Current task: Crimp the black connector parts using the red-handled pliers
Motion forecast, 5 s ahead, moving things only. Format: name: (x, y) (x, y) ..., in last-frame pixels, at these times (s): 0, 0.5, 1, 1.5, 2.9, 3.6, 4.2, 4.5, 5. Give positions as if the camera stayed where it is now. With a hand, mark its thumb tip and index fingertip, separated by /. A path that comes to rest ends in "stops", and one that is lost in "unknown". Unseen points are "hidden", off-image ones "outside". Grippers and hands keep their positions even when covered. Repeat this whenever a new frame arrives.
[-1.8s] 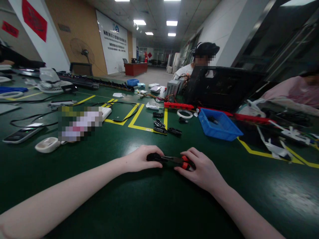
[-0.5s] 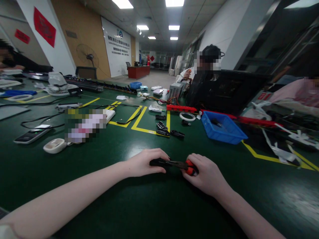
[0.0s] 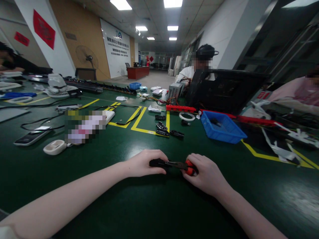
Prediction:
red-handled pliers: (185, 167) (186, 166) (186, 166) (186, 167) (186, 166) (187, 161) (190, 159) (189, 157) (188, 156)
left hand: (165, 174)/(169, 164) (165, 175)/(170, 164) (166, 173)/(170, 163) (166, 174)/(170, 163) (166, 173)/(170, 164) (160, 165)/(169, 162) (159, 165)/(167, 160) (163, 169)/(166, 160) (163, 166)/(166, 159)
right hand: (185, 170)/(188, 169) (185, 170)/(188, 169) (185, 169)/(189, 167) (186, 170)/(189, 170) (185, 170)/(188, 169) (185, 164)/(187, 159) (195, 168)/(194, 152) (193, 166)/(195, 151) (192, 164)/(196, 151)

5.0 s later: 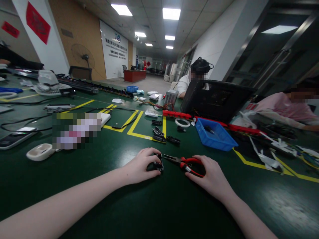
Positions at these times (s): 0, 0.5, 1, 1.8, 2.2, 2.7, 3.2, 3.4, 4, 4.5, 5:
red-handled pliers: (183, 163) (182, 169) (180, 171) (180, 171) (180, 172) (181, 171) (180, 172) stops
left hand: (159, 174)/(162, 166) (158, 173)/(160, 166) (158, 174)/(161, 166) (159, 174)/(159, 164) (160, 175)/(163, 153) (160, 174)/(163, 157) (161, 178)/(164, 158) (160, 178)/(164, 159) (160, 181)/(165, 158) (162, 175)/(165, 159) (163, 175)/(164, 160)
right hand: (187, 172)/(191, 158) (188, 178)/(189, 160) (186, 179)/(187, 163) (185, 181)/(187, 165) (185, 181)/(187, 167) (186, 181)/(187, 166) (185, 182)/(186, 165) (184, 181)/(184, 165) (183, 183)/(183, 168) (181, 186)/(181, 165) (183, 182)/(181, 165)

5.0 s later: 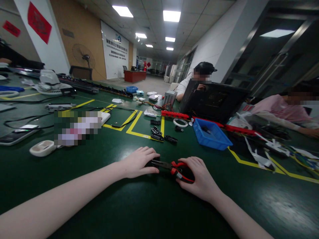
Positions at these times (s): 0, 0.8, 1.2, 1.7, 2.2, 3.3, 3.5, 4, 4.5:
left hand: (159, 171)/(162, 157) (158, 172)/(161, 157) (159, 172)/(161, 157) (159, 174)/(160, 154) (159, 177)/(162, 153) stops

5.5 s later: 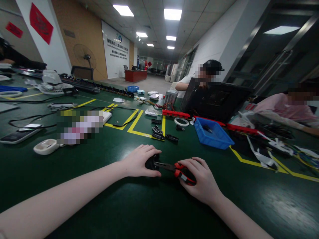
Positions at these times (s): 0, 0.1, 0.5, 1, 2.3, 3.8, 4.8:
left hand: (159, 175)/(162, 153) (159, 175)/(163, 152) (159, 174)/(162, 152) (160, 174)/(162, 155) (160, 172)/(159, 151) (157, 167)/(157, 163) (154, 159)/(156, 160)

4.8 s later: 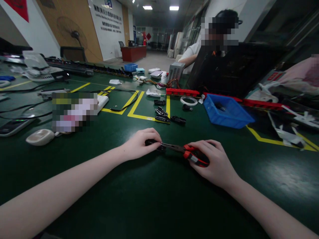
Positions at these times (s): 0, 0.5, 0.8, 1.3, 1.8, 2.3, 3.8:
left hand: (160, 144)/(162, 145) (164, 150)/(168, 150) (156, 150)/(158, 147) (159, 152)/(160, 150) (162, 150)/(158, 150) (160, 149)/(159, 149) (159, 144)/(158, 146)

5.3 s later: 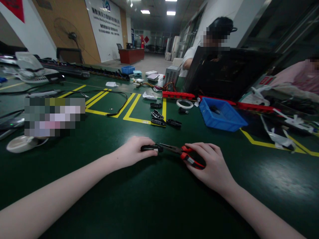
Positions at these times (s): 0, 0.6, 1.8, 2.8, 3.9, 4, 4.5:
red-handled pliers: (184, 153) (186, 151) (182, 146) (186, 153) (186, 158) stops
black connector part: (152, 148) (143, 133) (152, 148) (148, 147) (148, 147) (148, 147) (150, 151)
left hand: (157, 152)/(157, 151) (147, 137)/(149, 132) (155, 152)/(159, 143) (154, 145)/(158, 144) (153, 152)/(159, 152) (153, 153)/(160, 152) (153, 159)/(160, 145)
right hand: (188, 159)/(185, 145) (186, 157)/(187, 144) (182, 152)/(184, 142) (188, 158)/(187, 144) (190, 161)/(187, 144) (188, 162)/(184, 145) (185, 163)/(183, 148)

